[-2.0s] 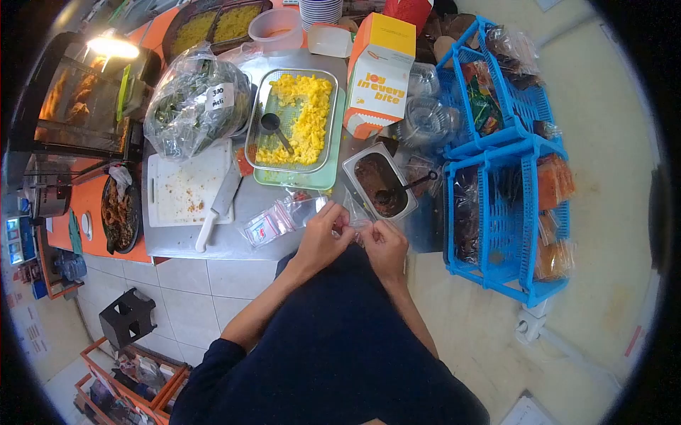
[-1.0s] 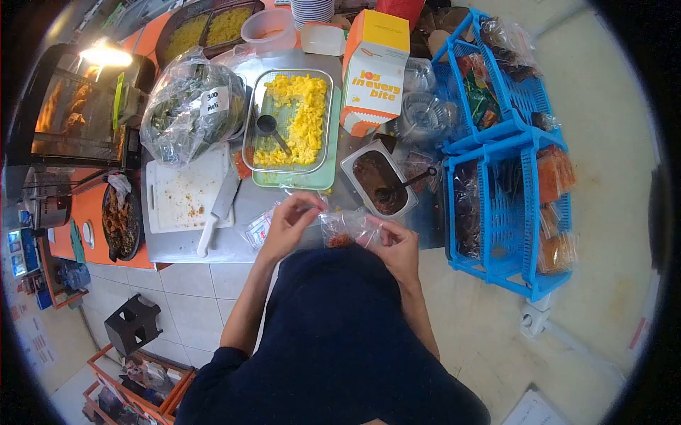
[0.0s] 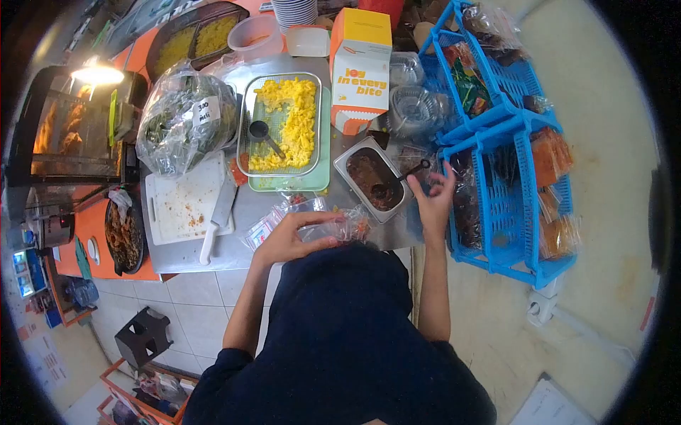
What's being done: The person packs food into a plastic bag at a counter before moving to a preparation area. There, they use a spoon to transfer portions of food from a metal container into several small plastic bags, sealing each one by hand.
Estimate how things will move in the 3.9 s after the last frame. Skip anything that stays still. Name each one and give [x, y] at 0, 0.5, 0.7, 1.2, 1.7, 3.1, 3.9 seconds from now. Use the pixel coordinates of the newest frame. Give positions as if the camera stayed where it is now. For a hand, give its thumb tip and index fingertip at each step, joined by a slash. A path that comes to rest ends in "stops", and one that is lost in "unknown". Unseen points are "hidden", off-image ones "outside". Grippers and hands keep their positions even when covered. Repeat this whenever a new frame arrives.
black long-handled spoon: [401, 177] [376, 177] [386, 197] [391, 202] [381, 183] [377, 185] [387, 185]
small clear zip bag: [325, 231] [330, 222] [336, 220] [346, 225] [346, 221] [353, 225] [338, 219]
left hand: [334, 242]/[340, 220] [339, 232]/[339, 196] [349, 227]/[338, 179] [356, 236]/[347, 185] [355, 233]/[347, 181] [359, 239]/[350, 186] [347, 229]/[345, 180]
right hand: [417, 176]/[436, 169] [388, 191]/[380, 182] [400, 206]/[390, 200] [400, 208]/[397, 202] [400, 198]/[397, 189] [392, 190]/[384, 185] [422, 194]/[414, 192]

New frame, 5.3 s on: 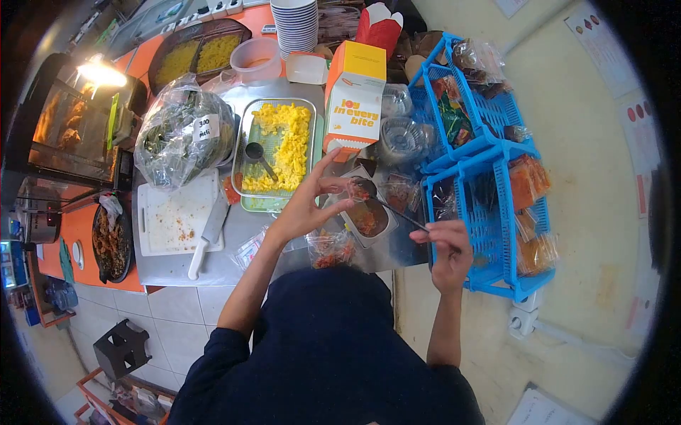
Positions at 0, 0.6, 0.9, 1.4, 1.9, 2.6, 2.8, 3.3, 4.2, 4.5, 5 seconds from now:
black long-handled spoon: [396, 211] [395, 216] [396, 216] [384, 217] [350, 200] stops
small clear zip bag: [343, 195] [341, 194] [341, 194] [326, 203] [344, 219] [352, 249] [356, 253] [343, 261] [344, 254] [344, 254] hidden
small clear zip bag: hidden hidden hidden hidden hidden hidden hidden hidden [296, 231] [305, 230] [334, 239]
left hand: [352, 206]/[337, 148] [350, 203]/[337, 149] [349, 204]/[334, 150] [318, 204]/[316, 189] [326, 203]/[331, 203] [337, 245]/[342, 240] [344, 251]/[347, 246] [339, 267]/[344, 259] [300, 238]/[300, 231] [306, 234]/[308, 226] [335, 259]/[335, 248]
right hand: [444, 235]/[439, 230] [424, 253]/[421, 252] [429, 254]/[424, 250] [397, 224]/[416, 207] [358, 226]/[358, 218] [359, 248]/[364, 245] [359, 254]/[364, 249] [357, 273]/[358, 268] [370, 275]/[372, 268] [352, 272]/[354, 262] [342, 258]/[341, 254]

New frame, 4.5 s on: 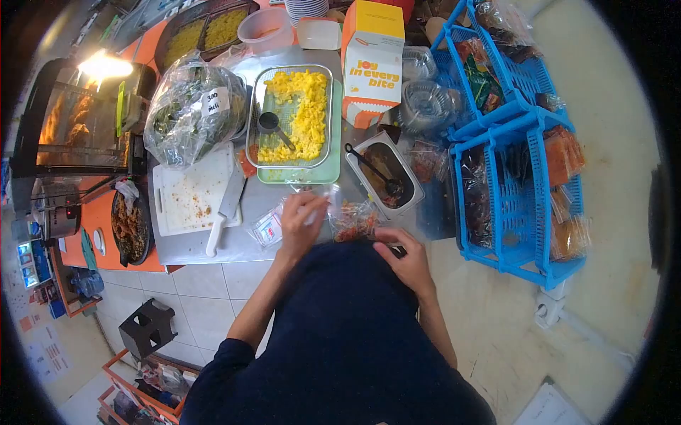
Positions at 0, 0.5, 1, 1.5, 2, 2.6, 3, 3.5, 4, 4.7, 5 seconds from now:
black long-handled spoon: [372, 168] [372, 168] [372, 168] [372, 168] [372, 168] [372, 168] [372, 168] [355, 151] [364, 151] [407, 203] [403, 198]
small clear zip bag: [322, 202] [354, 211] [355, 206] [357, 213] [355, 213] [364, 198] [348, 220] [310, 205] [327, 206] [330, 215] [333, 216]
left hand: [324, 206]/[325, 197] [355, 234]/[355, 221] [359, 225]/[359, 219] [358, 229]/[356, 226] [357, 220]/[353, 213] [372, 214]/[365, 207] [349, 233]/[357, 204] [313, 216]/[318, 189] [336, 215]/[342, 190] [337, 221]/[342, 199] [341, 225]/[346, 204]
right hand: [374, 247]/[375, 236] [363, 232]/[362, 227] [359, 230]/[361, 228] [360, 231]/[364, 239] [355, 235]/[364, 239] [373, 207]/[377, 192] [352, 227]/[355, 210] [340, 150]/[345, 137] [352, 151]/[354, 133] [403, 205]/[399, 195] [407, 209]/[401, 193]

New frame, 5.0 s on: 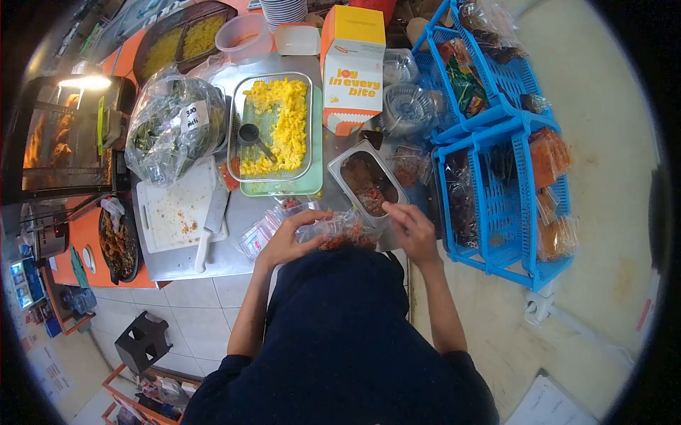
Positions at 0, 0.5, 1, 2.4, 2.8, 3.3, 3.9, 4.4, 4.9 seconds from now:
black long-handled spoon: [387, 207] [369, 184] [387, 207] [400, 202] [422, 190] [411, 208] [419, 201] [372, 187] [394, 193]
small clear zip bag: [318, 229] [338, 227] [340, 226] [333, 219] [337, 195] [348, 182] [349, 167] [303, 161] [314, 195]
left hand: [327, 239]/[330, 216] [342, 244]/[348, 221] [346, 240]/[351, 216] [342, 235]/[348, 210] [345, 206]/[346, 178] [354, 194]/[355, 161] [342, 176]/[352, 147] [283, 161]/[297, 139] [309, 196]/[317, 179]
right hand: [392, 219]/[385, 205] [375, 212]/[368, 199] [398, 224]/[391, 217] [438, 206]/[430, 203] [478, 200]/[468, 193] [442, 234]/[442, 222] [447, 260]/[446, 239] [378, 205]/[378, 196] [406, 207]/[402, 196]

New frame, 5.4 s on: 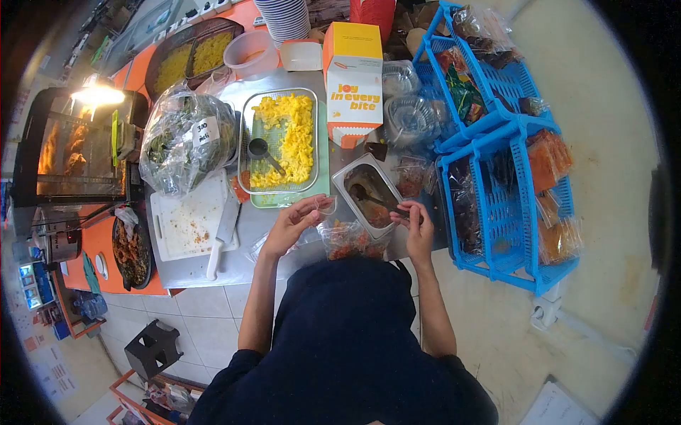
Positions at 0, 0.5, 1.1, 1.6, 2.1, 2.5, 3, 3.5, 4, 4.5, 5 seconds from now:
black long-handled spoon: [384, 205] [402, 200] [404, 208] [391, 210] [414, 207] [385, 209] stops
small clear zip bag: [325, 208] [327, 205] [349, 186] [347, 186] [335, 186] [340, 195] [358, 204] [343, 244] [332, 254] [342, 248] hidden
small clear zip bag: hidden hidden hidden hidden hidden hidden hidden hidden hidden [305, 224] [342, 235]
left hand: [318, 212]/[324, 194] [324, 213]/[329, 192] [343, 198]/[348, 171] [343, 196]/[347, 171] [333, 194]/[337, 169] [320, 178]/[340, 166] [339, 192]/[348, 191] [333, 245]/[336, 239] [325, 266]/[329, 260] [311, 232]/[310, 222] [329, 237]/[340, 224]
right hand: [413, 207]/[401, 204] [440, 209]/[429, 205] [457, 230]/[445, 219] [420, 254]/[418, 239] [465, 232]/[451, 221] [407, 208]/[414, 194] [376, 200]/[379, 196] [352, 247]/[356, 240] [342, 265]/[344, 259] [371, 267]/[373, 262] [352, 249]/[354, 234]

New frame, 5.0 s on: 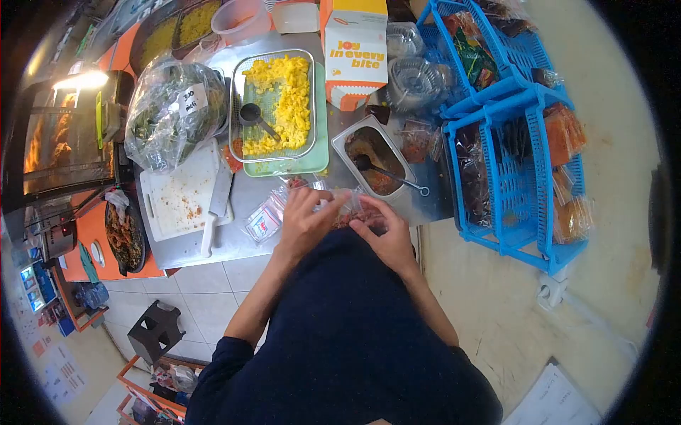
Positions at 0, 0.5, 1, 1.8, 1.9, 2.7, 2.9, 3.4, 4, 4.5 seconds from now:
small clear zip bag: [345, 204] [337, 201] [288, 204] [307, 188] [300, 190] [286, 191] [304, 175] [345, 154] [358, 209] [352, 224]
left hand: [331, 206]/[343, 192] [327, 214]/[324, 202] [277, 233]/[276, 226] [305, 206]/[302, 203] [304, 212]/[300, 208] [288, 204]/[280, 189] [302, 200]/[291, 185] [346, 183]/[333, 174] [320, 214]/[324, 189] [356, 251]/[357, 219]
right hand: [356, 219]/[357, 202] [352, 193]/[349, 186] [296, 200]/[295, 198] [309, 197]/[313, 200] [304, 197]/[309, 198] [296, 199]/[306, 200] [322, 182]/[332, 185] [352, 169]/[347, 143] [371, 228]/[374, 187] [355, 237]/[354, 215]

